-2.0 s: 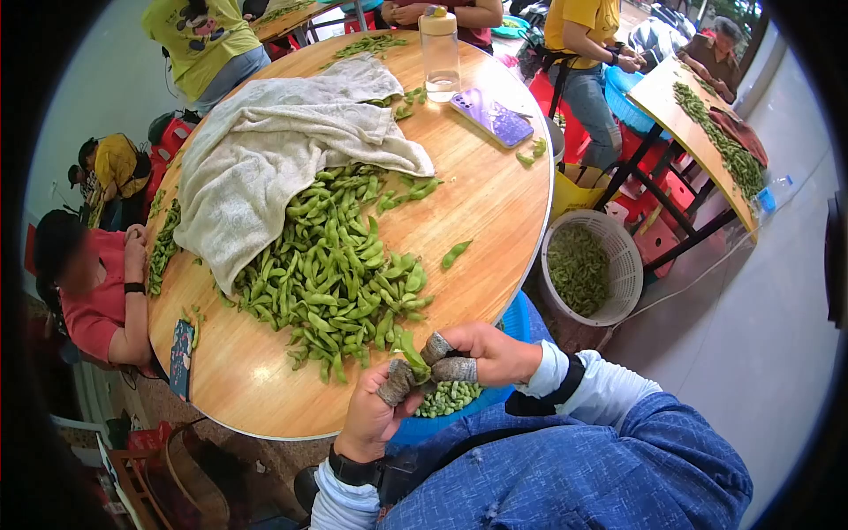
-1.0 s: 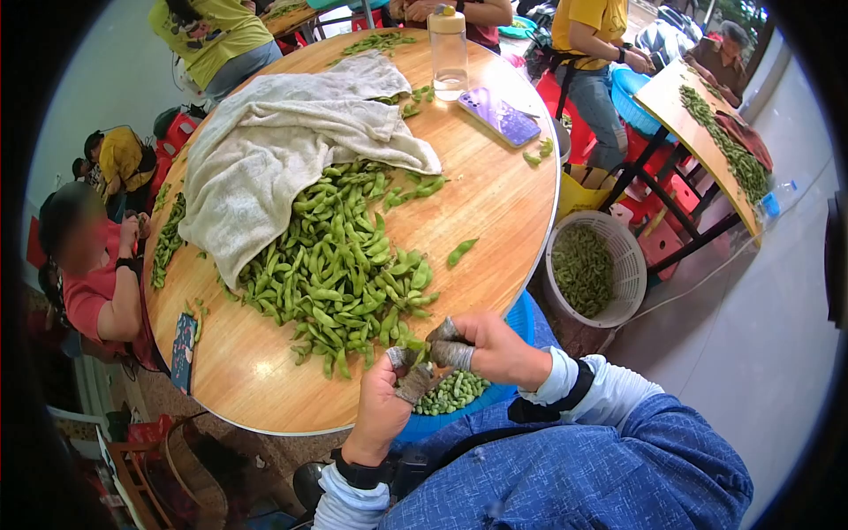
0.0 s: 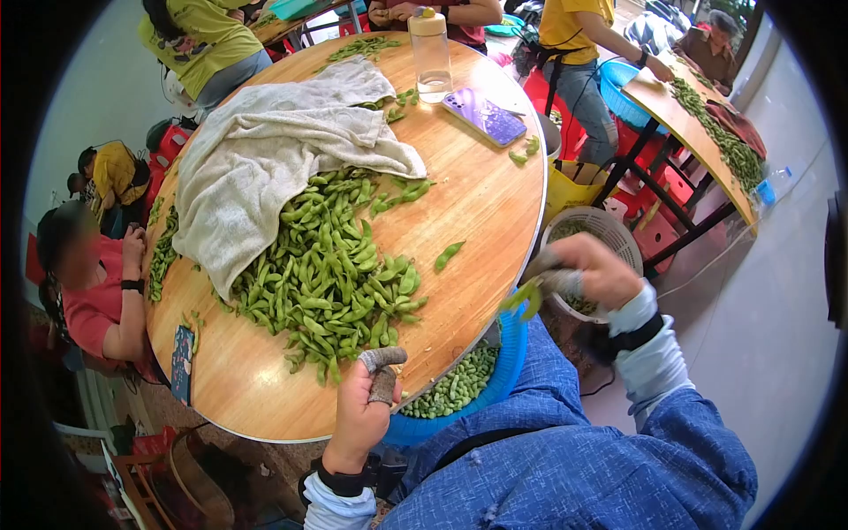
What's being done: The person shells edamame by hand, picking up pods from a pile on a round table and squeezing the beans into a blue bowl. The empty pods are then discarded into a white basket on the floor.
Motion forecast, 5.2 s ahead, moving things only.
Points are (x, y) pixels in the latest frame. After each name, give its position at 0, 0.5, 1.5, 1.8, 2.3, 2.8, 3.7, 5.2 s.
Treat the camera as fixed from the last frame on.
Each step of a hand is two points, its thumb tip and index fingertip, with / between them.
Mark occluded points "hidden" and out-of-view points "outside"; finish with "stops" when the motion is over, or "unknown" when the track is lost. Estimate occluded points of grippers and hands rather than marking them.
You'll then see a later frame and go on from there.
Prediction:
handful of green edamame pods: hidden hidden (399, 355) (395, 373) (405, 345) (410, 349) (418, 354) (407, 348)
left hand: (394, 377)/(399, 360) (422, 304)/(419, 303) (379, 361)/(390, 360) (385, 359)/(397, 359) (393, 363)/(400, 366) (401, 373)/(406, 375) (409, 375)/(409, 384) (399, 357)/(403, 360)
right hand: (541, 284)/(531, 282) (515, 292)/(510, 288) (432, 349)/(414, 336) (434, 332)/(420, 307) (422, 340)/(415, 344) (426, 339)/(421, 351) (433, 350)/(430, 361) (418, 351)/(404, 352)

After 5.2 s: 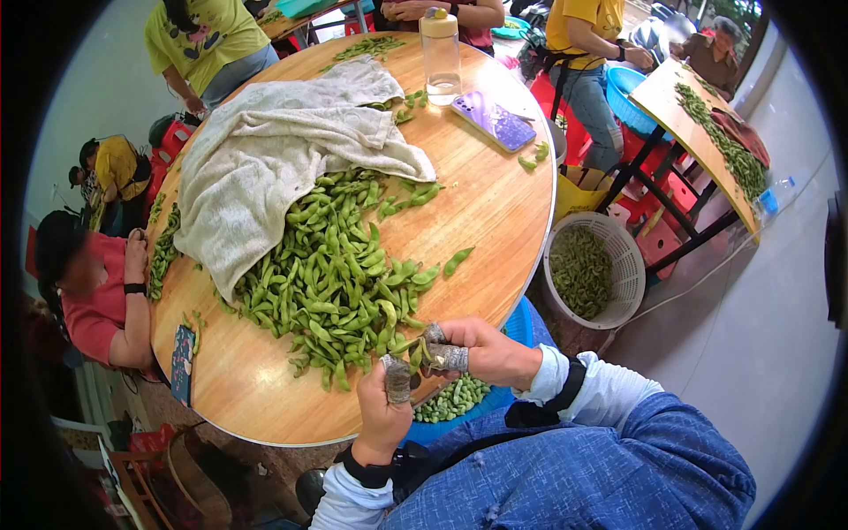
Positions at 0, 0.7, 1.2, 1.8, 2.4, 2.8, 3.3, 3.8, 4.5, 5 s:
handful of green edamame pods: (417, 355) (405, 360) (401, 366) (406, 361) (414, 355) (404, 357) (416, 360) (408, 381) (400, 394) (408, 365)
left hand: (408, 364)/(412, 367) (390, 364)/(407, 365) (387, 354)/(410, 356) (409, 375)/(413, 371) (419, 378)/(423, 372) (412, 371)/(418, 364) (420, 378)/(415, 371) (398, 379)/(414, 376) (388, 384)/(408, 394) (395, 363)/(410, 361)
right hand: (429, 359)/(414, 359) (416, 365)/(405, 361) (421, 376)/(411, 360) (413, 365)/(407, 367) (422, 367)/(413, 360) (423, 365)/(421, 355) (423, 373)/(411, 369) (437, 386)/(420, 374) (417, 399)/(417, 387) (422, 362)/(416, 356)

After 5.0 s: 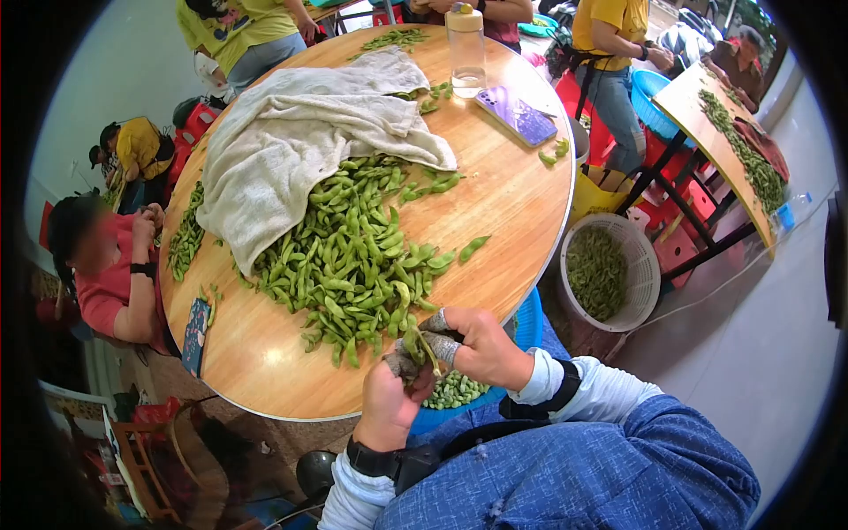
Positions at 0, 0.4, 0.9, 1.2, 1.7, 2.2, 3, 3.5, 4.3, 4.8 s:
handful of green edamame pods: (417, 344) (423, 339) (410, 345) (430, 350) (430, 325) (417, 337) (436, 338) (429, 336) stops
left hand: (405, 342)/(419, 341) (419, 347)/(414, 331) (398, 352)/(399, 336) (408, 347)/(426, 335) (421, 344)/(425, 335) (437, 364)/(448, 355) (425, 357)/(435, 359) (427, 357)/(438, 355) (432, 365)/(424, 352) (435, 358)/(434, 348)
right hand: (431, 342)/(425, 336) (448, 351)/(448, 341) (442, 360)/(438, 351) (443, 349)/(439, 357) (460, 320)/(455, 317) (439, 349)/(428, 343) (449, 342)/(444, 351) (447, 343)/(445, 353) stops

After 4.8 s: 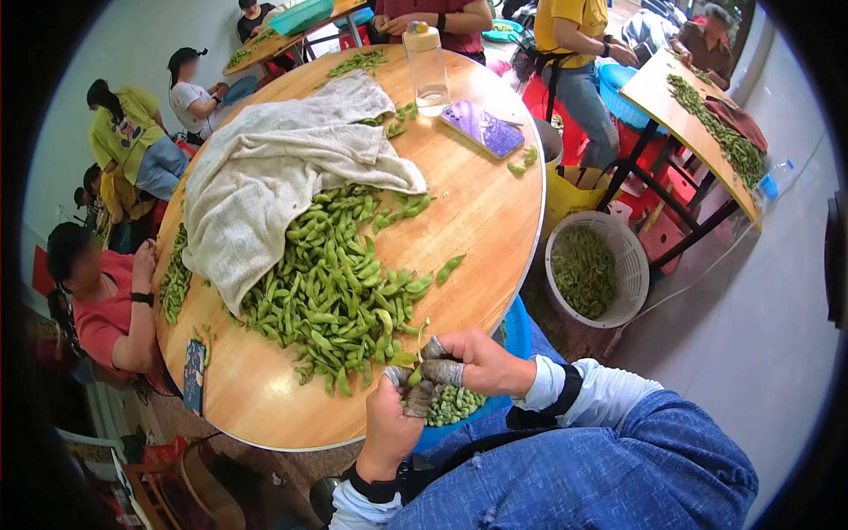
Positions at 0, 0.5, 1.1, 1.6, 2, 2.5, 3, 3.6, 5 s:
handful of green edamame pods: (412, 364) (394, 358) (572, 239) hidden hidden hidden hidden hidden hidden
green edamame pod: hidden hidden hidden hidden (412, 346) (413, 360) (416, 363) (421, 363) (406, 377)
left hand: (420, 381)/(419, 371) (398, 378)/(409, 369) (440, 421)/(447, 408) (413, 339)/(410, 340) (411, 356)/(406, 345) (418, 366)/(416, 361) (418, 378)/(415, 373) (422, 377)/(418, 375) (403, 380)/(405, 386)
right hand: (426, 371)/(423, 374) (426, 385)/(422, 374) (594, 253)/(588, 251) (497, 315)/(490, 304) (422, 352)/(408, 342) (425, 361)/(416, 357) (427, 366)/(420, 365) (430, 365)/(429, 368) (422, 387)/(411, 383)

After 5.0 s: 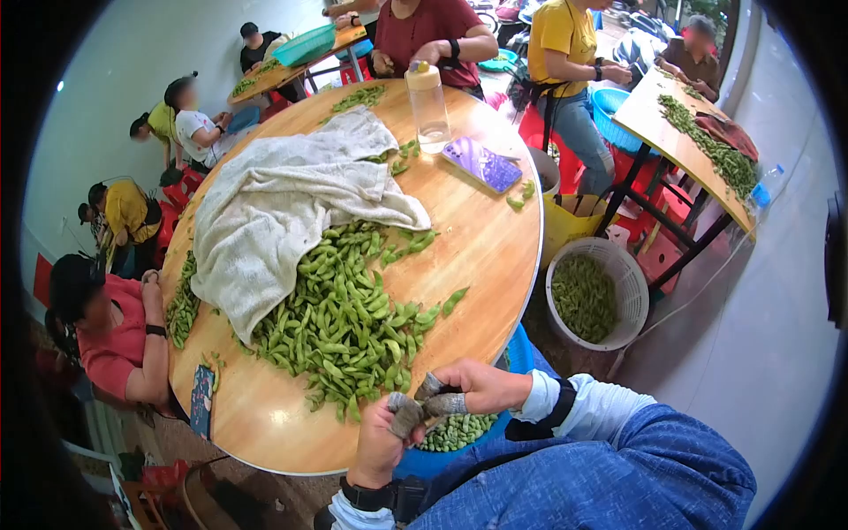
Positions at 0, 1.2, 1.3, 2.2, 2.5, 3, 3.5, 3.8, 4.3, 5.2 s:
long green edamame pod: (453, 301) (464, 291) (461, 299) (429, 399) (429, 399) (432, 391) (423, 390) (429, 391) (422, 392) (422, 398)
left hand: (414, 405)/(415, 410) (466, 308)/(454, 302) (464, 297)/(453, 295) (429, 411)/(423, 403) (429, 410)/(421, 402) (440, 405)/(423, 395) (421, 402)/(431, 395) (432, 406)/(427, 397) (420, 405)/(431, 403) (418, 406)/(421, 394)
right hand: (432, 410)/(421, 407) (578, 297)/(574, 288) (567, 301)/(562, 292) (438, 396)/(435, 401) (435, 398)/(430, 401) (442, 390)/(436, 392) (436, 393)/(426, 392) (440, 387)/(431, 386) (430, 397)/(422, 398) (435, 401)/(430, 398)

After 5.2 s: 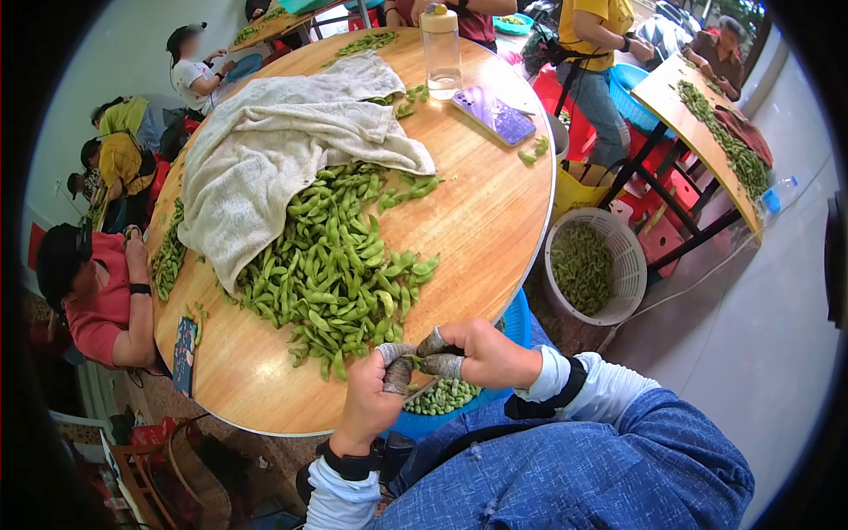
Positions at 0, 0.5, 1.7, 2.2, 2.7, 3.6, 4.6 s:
long green edamame pod: (415, 359) (424, 333) hidden hidden hidden hidden hidden
green edamame pod: hidden hidden hidden hidden (385, 351) (419, 364) (405, 365)
left hand: (410, 367)/(414, 354) (403, 357)/(404, 345) (404, 370)/(396, 358) (387, 343)/(378, 330) (391, 349)/(388, 343) (420, 382)/(423, 375) (378, 353)/(415, 351)
right hand: (429, 364)/(424, 360) (441, 331)/(436, 340) (592, 250)/(589, 246) (488, 316)/(482, 308) (443, 344)/(432, 334) (428, 363)/(423, 368) (424, 359)/(411, 360)

